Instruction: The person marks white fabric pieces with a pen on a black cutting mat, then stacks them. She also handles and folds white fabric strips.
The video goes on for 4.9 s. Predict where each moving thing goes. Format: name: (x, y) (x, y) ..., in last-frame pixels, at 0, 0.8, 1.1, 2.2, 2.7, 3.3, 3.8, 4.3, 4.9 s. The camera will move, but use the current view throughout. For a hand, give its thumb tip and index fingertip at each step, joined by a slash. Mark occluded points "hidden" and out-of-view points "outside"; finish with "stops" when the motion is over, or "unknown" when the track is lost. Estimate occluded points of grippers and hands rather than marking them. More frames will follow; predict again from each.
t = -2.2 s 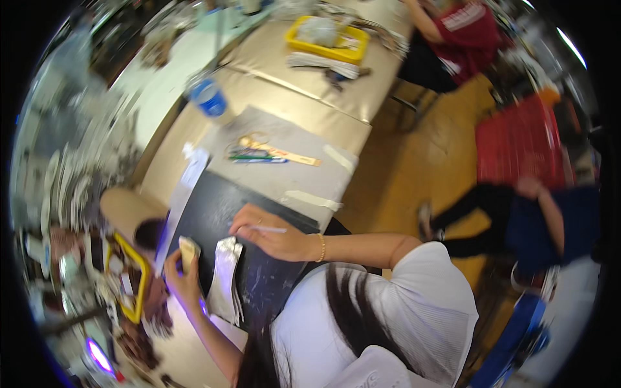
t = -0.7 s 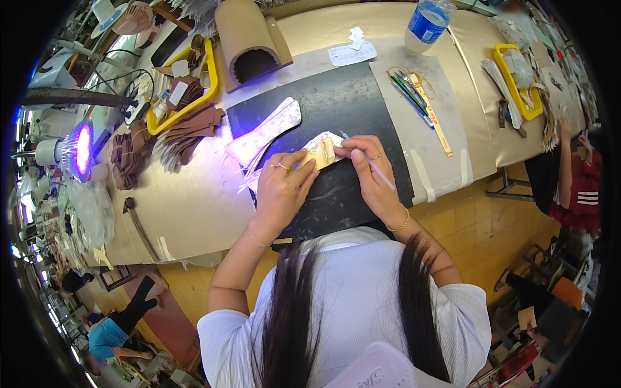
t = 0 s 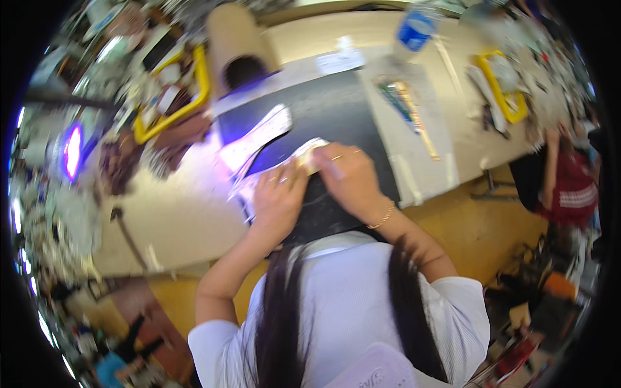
thin translucent marking pen: (332, 165) (331, 195) (321, 187) (335, 131) (478, 144) (465, 141) (320, 151) (371, 141) (369, 153)
yellowish slotted marking template: (306, 161) (300, 159) (287, 142) (260, 118) (234, 102) (264, 120) (186, 166) (303, 159) (305, 160)
white flared fabric piece: (289, 167) (301, 153) (280, 151) (259, 152) (219, 125) (257, 135) (253, 140) stops
white flared fabric piece: hidden hidden hidden (264, 148) (414, 92) (391, 89) (277, 176) (284, 168) (284, 168)
left hand: (298, 188)/(298, 168) (288, 168)/(287, 159) (278, 159)/(276, 148) (251, 138)/(253, 129) (222, 127)/(224, 115) (265, 133)/(258, 125) (201, 160)/(194, 149) (301, 175)/(297, 164) (302, 176)/(300, 164)
right hand: (320, 163)/(319, 160) (314, 185)/(310, 170) (310, 192)/(308, 180) (286, 112)/(293, 100) (457, 108)/(451, 104) (426, 99)/(444, 98) (299, 160)/(306, 149) (348, 138)/(356, 132) (348, 135)/(344, 127)

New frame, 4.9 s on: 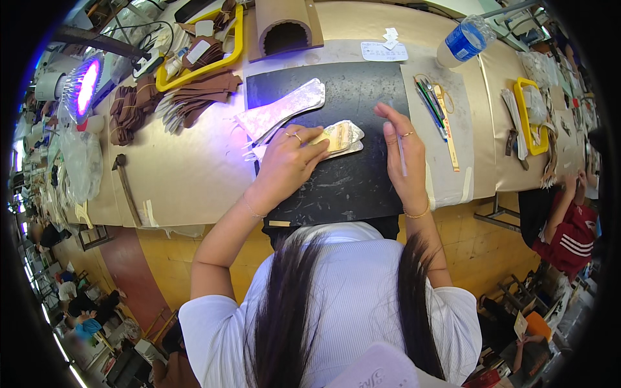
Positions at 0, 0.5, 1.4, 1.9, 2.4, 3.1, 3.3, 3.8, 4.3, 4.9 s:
thin translucent marking pen: (400, 147) (368, 127) (379, 154) (380, 157) (390, 156) (385, 152) (371, 145) (350, 159) (370, 157) (362, 162)
yellowish slotted marking template: (332, 141) (330, 139) (318, 130) (296, 93) (329, 138) (333, 140) (333, 140) (330, 138) (326, 141) (242, 114)
white flared fabric piece: (309, 144) (309, 144) (300, 141) (283, 103) stops
white flared fabric piece: hidden hidden hidden (311, 146) (311, 146) (311, 146) (311, 146) (311, 146) (311, 144) (228, 125)
left hand: (325, 156)/(326, 143) (325, 156)/(327, 143) (316, 146)/(312, 128) (290, 107)/(287, 98) (321, 156)/(319, 144) (327, 159)/(325, 146) (327, 158)/(325, 147) (319, 158)/(321, 145) (318, 156)/(315, 145) (244, 135)/(238, 120)
right hand: (383, 124)/(380, 115) (343, 126)/(348, 126) (357, 140)/(357, 136) (358, 144)/(358, 139) (370, 142)/(363, 137) (361, 140)/(358, 137) (350, 138)/(351, 133) (336, 153)/(343, 152) (351, 144)/(354, 138) (346, 150)/(347, 140)

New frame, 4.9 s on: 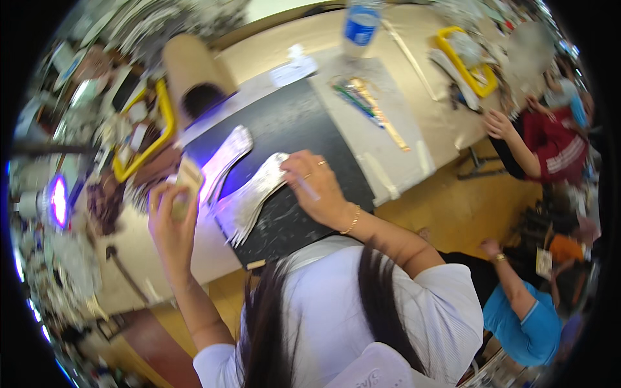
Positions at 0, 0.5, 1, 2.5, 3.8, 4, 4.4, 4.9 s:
thin translucent marking pen: (304, 184) (329, 160) (325, 160) (332, 153) (322, 160) (332, 156) (327, 155) (314, 160)
yellowish slotted marking template: (186, 183) (240, 155) (275, 172) (278, 179) (207, 153) (227, 153) (275, 172) (276, 172)
white flared fabric piece: (180, 196) (228, 161) (222, 164) (222, 164) hidden hidden hidden hidden
white flared fabric piece: (255, 192) (255, 192) (255, 192) (255, 192) (196, 170) (214, 168) stops
left hand: (195, 200)/(185, 190) (244, 175)/(238, 166) (276, 192)/(271, 181) (279, 195)/(274, 188) (205, 169)/(196, 158) (233, 170)/(227, 163) (277, 190)/(272, 178) (276, 189)/(273, 179)
right hand: (285, 179)/(283, 171) (311, 155)/(303, 154) (306, 155)/(299, 156) (316, 148)/(306, 148) (301, 156)/(294, 157) (317, 152)/(308, 151) (311, 151)/(302, 151) (293, 161)/(293, 158)

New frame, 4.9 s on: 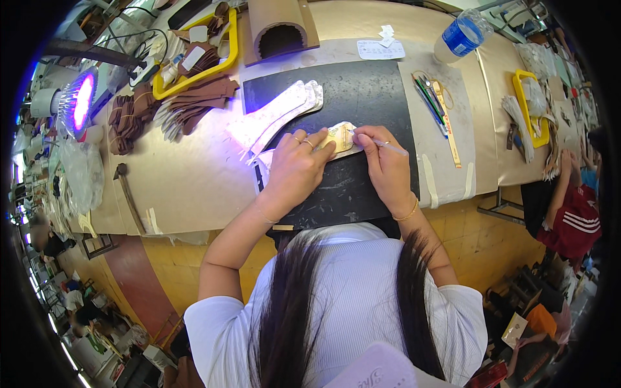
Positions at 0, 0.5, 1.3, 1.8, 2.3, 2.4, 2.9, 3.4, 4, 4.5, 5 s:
thin translucent marking pen: (381, 144) (376, 158) (382, 153) (365, 157) (381, 148) (379, 142) (391, 146) (390, 143) (368, 142) (385, 145) (380, 175)
yellowish slotted marking template: (336, 141) (335, 142) (314, 127) (226, 105) (243, 94) (271, 115) (326, 143) (330, 144) (329, 146) (332, 144) (318, 140)
white flared fabric piece: (313, 148) (313, 148) (297, 141) (208, 131) (233, 111) (254, 128) (275, 112) stops
left hand: (329, 158)/(331, 146) (327, 159)/(332, 146) (312, 146)/(307, 128) (235, 128)/(226, 110) (244, 112)/(241, 94) (251, 124)/(251, 106) (320, 162)/(318, 147) (326, 162)/(323, 146) (326, 160)/(326, 147) (326, 159)/(324, 146) (314, 155)/(310, 139)
right hand: (361, 136)/(360, 133) (352, 155)/(354, 155) (363, 141)/(358, 129) (346, 146)/(343, 132) (363, 138)/(359, 126) (365, 131)/(357, 121) (377, 135)/(366, 128) (377, 133)/(364, 129) (350, 141)/(346, 137) (362, 141)/(360, 138) (351, 164)/(353, 154)

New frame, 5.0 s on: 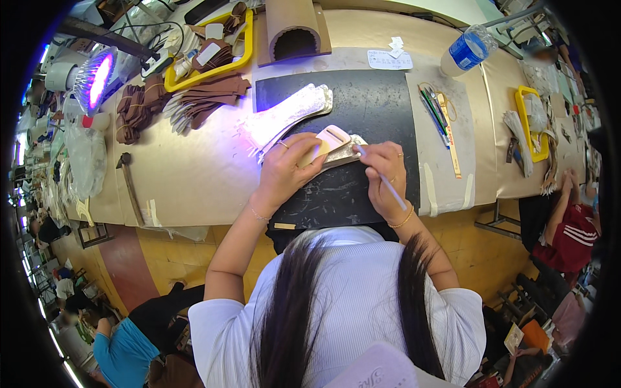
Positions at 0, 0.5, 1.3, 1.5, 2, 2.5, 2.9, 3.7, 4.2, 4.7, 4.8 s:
thin translucent marking pen: (383, 178) (359, 177) (388, 168) (388, 160) (390, 156) (372, 153) (365, 157) (384, 161) (398, 159) stops
yellowish slotted marking template: (325, 143) (295, 132) (304, 103) (325, 150) (333, 150) (334, 150) (332, 150) (265, 118) (329, 149) (333, 153) (333, 153)
white flared fabric piece: (308, 153) (285, 145) (287, 110) (284, 113) (284, 113) (284, 113) (284, 113) hidden hidden hidden hidden
white flared fabric piece: hidden hidden (310, 157) (310, 157) (310, 157) (310, 157) (310, 157) (250, 136) (272, 112) stops
left hand: (320, 157)/(317, 141) (296, 149)/(281, 133) (299, 130)/(294, 116) (317, 166)/(315, 152) (327, 166)/(326, 153) (330, 166)/(329, 152) (331, 164)/(331, 152) (270, 138)/(261, 121) (319, 162)/(321, 150) (324, 170)/(327, 157) (325, 170)/(327, 157)
right hand: (356, 167)/(359, 157) (347, 174)/(341, 164) (371, 159)/(369, 150) (376, 150)/(369, 144) (378, 145)/(370, 139) (354, 145)/(349, 142) (348, 151)/(349, 149) (367, 152)/(359, 145) (384, 149)/(375, 143) stops

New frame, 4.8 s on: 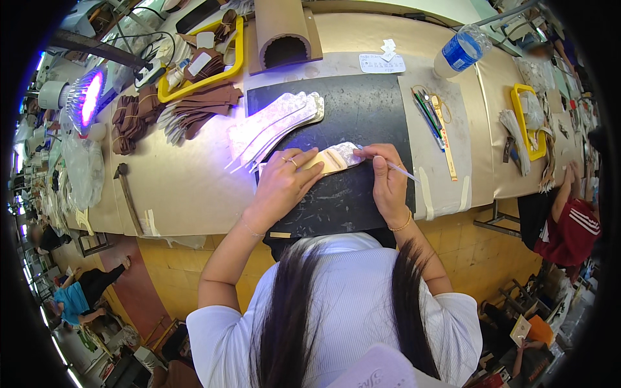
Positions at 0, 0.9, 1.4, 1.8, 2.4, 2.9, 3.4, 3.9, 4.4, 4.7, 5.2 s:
thin translucent marking pen: (388, 163) (376, 174) (372, 173) (371, 173) (368, 174) (368, 175) (365, 176) (392, 160) (392, 161) (382, 165) (370, 167)
yellowish slotted marking template: (326, 161) (325, 161) (324, 160) (324, 163) (327, 174) (197, 163) (291, 102) (331, 158) stops
white flared fabric piece: (308, 166) (308, 166) (308, 166) (307, 167) (309, 169) (187, 167) (272, 115) stops
left hand: (318, 178)/(321, 165) (316, 174)/(317, 162) (316, 175)/(316, 158) (317, 178)/(324, 163) (315, 187)/(329, 174) (208, 175)/(194, 152) (283, 117)/(283, 96) (325, 173)/(325, 160) (330, 173)/(330, 162) stops
right hand: (374, 156)/(363, 150) (356, 162)/(353, 154) (352, 164)/(351, 154) (351, 164)/(350, 155) (350, 164)/(349, 154) (349, 165)/(348, 155) (348, 169)/(347, 158) (378, 152)/(369, 145) (379, 153)/(368, 146) (365, 158)/(359, 153) (354, 164)/(350, 155)

